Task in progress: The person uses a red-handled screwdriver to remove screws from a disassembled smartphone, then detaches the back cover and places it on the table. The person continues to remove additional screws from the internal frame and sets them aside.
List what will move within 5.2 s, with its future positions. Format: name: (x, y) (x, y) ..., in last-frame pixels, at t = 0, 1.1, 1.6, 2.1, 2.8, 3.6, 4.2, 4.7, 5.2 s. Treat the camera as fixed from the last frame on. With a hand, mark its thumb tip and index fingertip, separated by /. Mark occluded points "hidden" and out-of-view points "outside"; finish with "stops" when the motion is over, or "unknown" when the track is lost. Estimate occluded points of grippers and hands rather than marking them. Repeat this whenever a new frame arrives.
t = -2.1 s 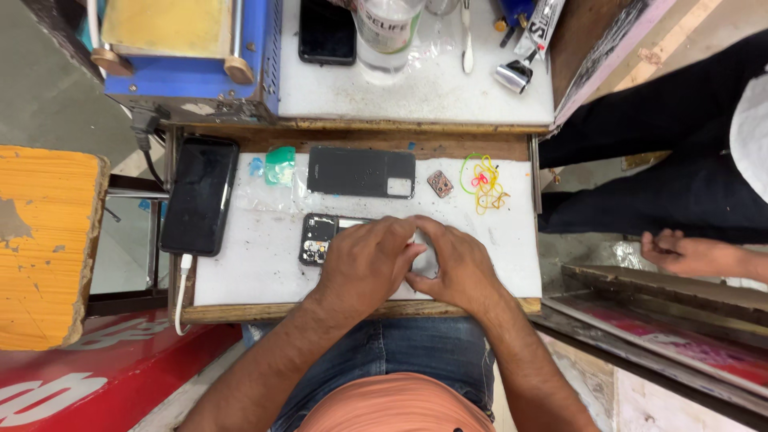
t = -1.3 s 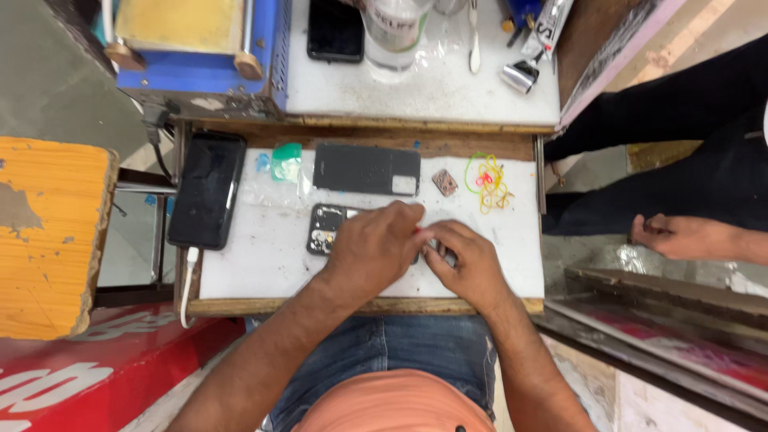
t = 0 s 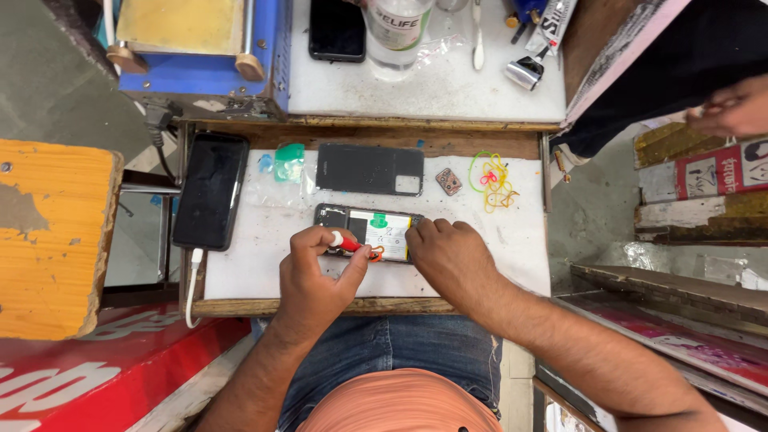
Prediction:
red-handled screwdriver: (353, 245) (405, 257) (420, 260) (435, 262) (429, 256) (431, 254) (394, 249) (392, 248) (403, 253)
left hand: (366, 249)/(331, 235) (415, 266)/(396, 254) (418, 275)/(435, 267) (424, 266)/(431, 253) (428, 260)/(425, 244) (425, 263)/(428, 243) (408, 259)/(379, 237) (405, 259)/(379, 236) (411, 264)/(395, 245)
right hand: (428, 253)/(425, 245) (443, 205)/(436, 198) (453, 259)/(446, 248) (429, 269)/(428, 256) (427, 267)/(429, 250) (424, 268)/(428, 255) (415, 270)/(417, 258) (428, 252)/(424, 242) (419, 263)/(417, 250)

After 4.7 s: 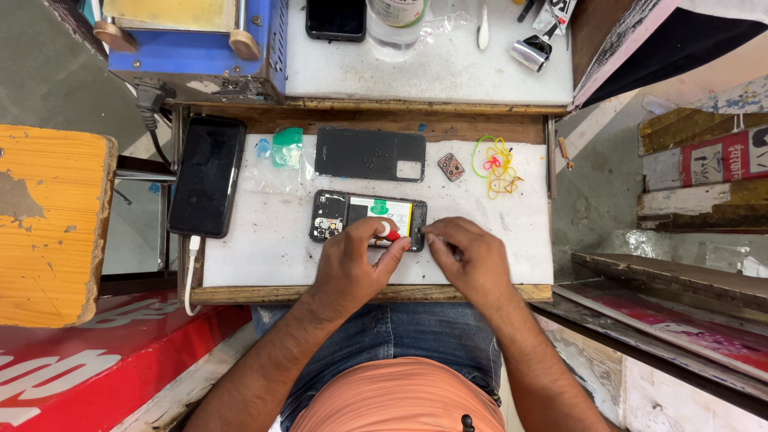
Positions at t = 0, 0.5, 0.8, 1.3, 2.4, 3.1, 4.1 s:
red-handled screwdriver: (394, 235) (405, 240) hidden hidden (418, 239) (381, 230) (289, 227)
left hand: (407, 246)/(381, 223) (413, 251)/(396, 232) (418, 250)/(426, 248) (427, 251)/(418, 237) (422, 247)/(417, 223) (390, 238)/(364, 219) (301, 229)/(255, 218)
right hand: (429, 239)/(426, 229) (421, 250)/(419, 238) (422, 253)/(424, 238) (424, 250)/(424, 235) (424, 254)/(424, 240) (415, 253)/(416, 243) (424, 250)/(418, 241)

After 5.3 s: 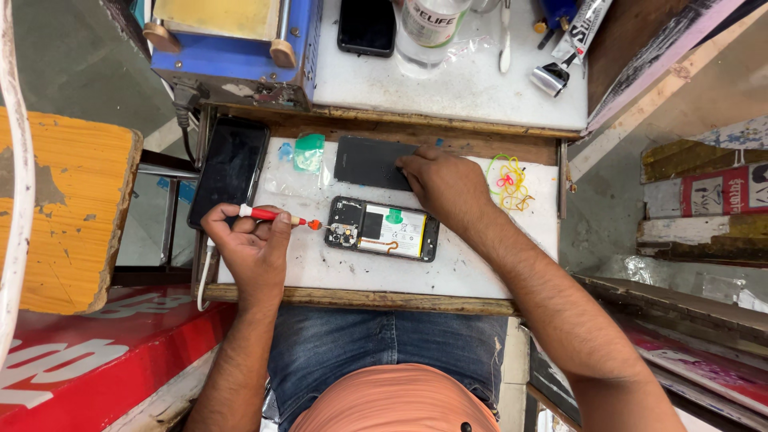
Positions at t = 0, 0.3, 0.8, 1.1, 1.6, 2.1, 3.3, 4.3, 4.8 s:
opened smartphone with exposed battery: (382, 229) (382, 229) (382, 229) (382, 229) (382, 229) (386, 228) (402, 238) (401, 229) (405, 228)
red-handled screwdriver: (280, 217) (281, 217) (275, 221) (383, 268) (559, 143) (545, 137) stops
left hand: (284, 212)/(238, 202) (285, 209)/(239, 200) (272, 216)/(238, 200) (379, 271)/(352, 243) (323, 238)/(300, 213) (349, 248)/(329, 202) (368, 265)/(357, 212) (365, 234)/(356, 212) (376, 235)/(362, 213)
right hand: (407, 176)/(403, 167) (409, 178)/(396, 160) (538, 182)/(529, 168) (426, 303)/(420, 289) (536, 169)/(547, 167) (484, 229)/(494, 207) (463, 237)/(472, 213) (445, 248)/(444, 227) (450, 240)/(440, 230)

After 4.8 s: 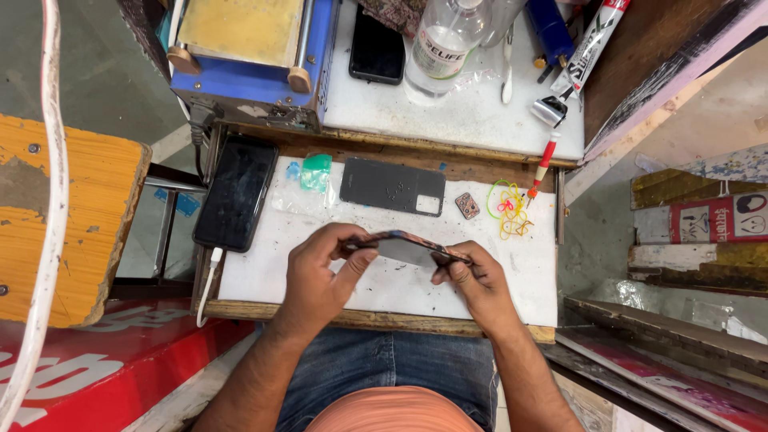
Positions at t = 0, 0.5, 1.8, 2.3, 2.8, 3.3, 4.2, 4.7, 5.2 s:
opened smartphone with exposed battery: (404, 248) (422, 260) (447, 256) (451, 257) (452, 257) (452, 259) (449, 262) (453, 253) (444, 258)
left hand: (377, 255)/(364, 233) (417, 272)/(408, 255) (294, 160)/(277, 136) (424, 253)/(433, 240) (416, 256)/(430, 244) (416, 264)/(431, 252) (419, 257)/(429, 246) (355, 189)/(356, 169) (338, 191)/(337, 183)
right hand: (448, 262)/(438, 252) (429, 273)/(435, 249) (434, 264)/(447, 250) (437, 264)/(450, 250) (435, 263)/(449, 251) (432, 264)/(449, 253) (432, 269)/(447, 255) (438, 264)/(457, 244) (440, 263)/(433, 229)

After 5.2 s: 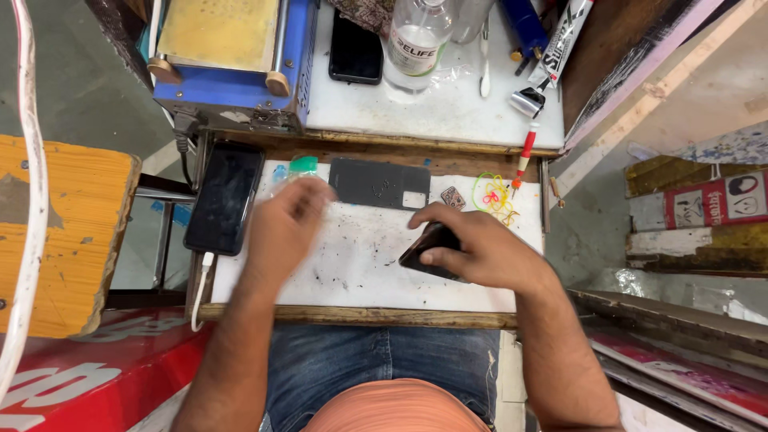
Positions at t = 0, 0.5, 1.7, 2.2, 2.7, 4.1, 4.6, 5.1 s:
opened smartphone with exposed battery: (434, 252) (428, 248) (428, 249) (454, 227) (422, 211) (378, 217) (352, 221) (350, 217)
small SIM card tray: hidden hidden (367, 240) (350, 193) (357, 191) stops
left hand: (326, 191)/(325, 184) (374, 251)/(373, 246) (356, 236)/(360, 230) (357, 198)/(356, 186) (389, 266)/(374, 227) (343, 205)/(354, 167) (342, 210)/(327, 160) (367, 208)/(309, 167)
right hand: (431, 258)/(423, 224) (391, 250)/(380, 218) (391, 250)/(377, 212) (459, 213)/(436, 174) (452, 202)/(455, 184) (420, 267)/(418, 213) (409, 262)/(402, 238) (387, 279)/(381, 244)

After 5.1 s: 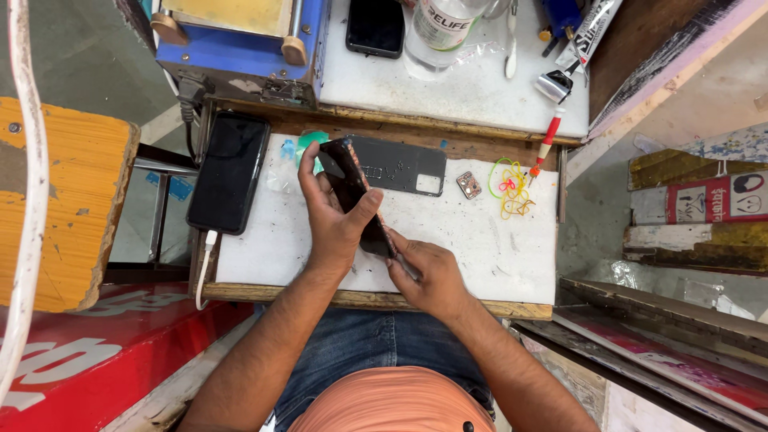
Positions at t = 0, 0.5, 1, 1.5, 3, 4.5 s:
left hand: (378, 190)/(316, 144) (386, 176)/(326, 140) (383, 179)/(321, 142) (381, 179)/(320, 146) (371, 181)/(310, 145) (364, 180)/(299, 144)
right hand: (391, 263)/(387, 227) (398, 250)/(398, 216) (398, 251)/(395, 225) (401, 249)/(396, 225) (397, 251)/(396, 237) (390, 248)/(388, 225)

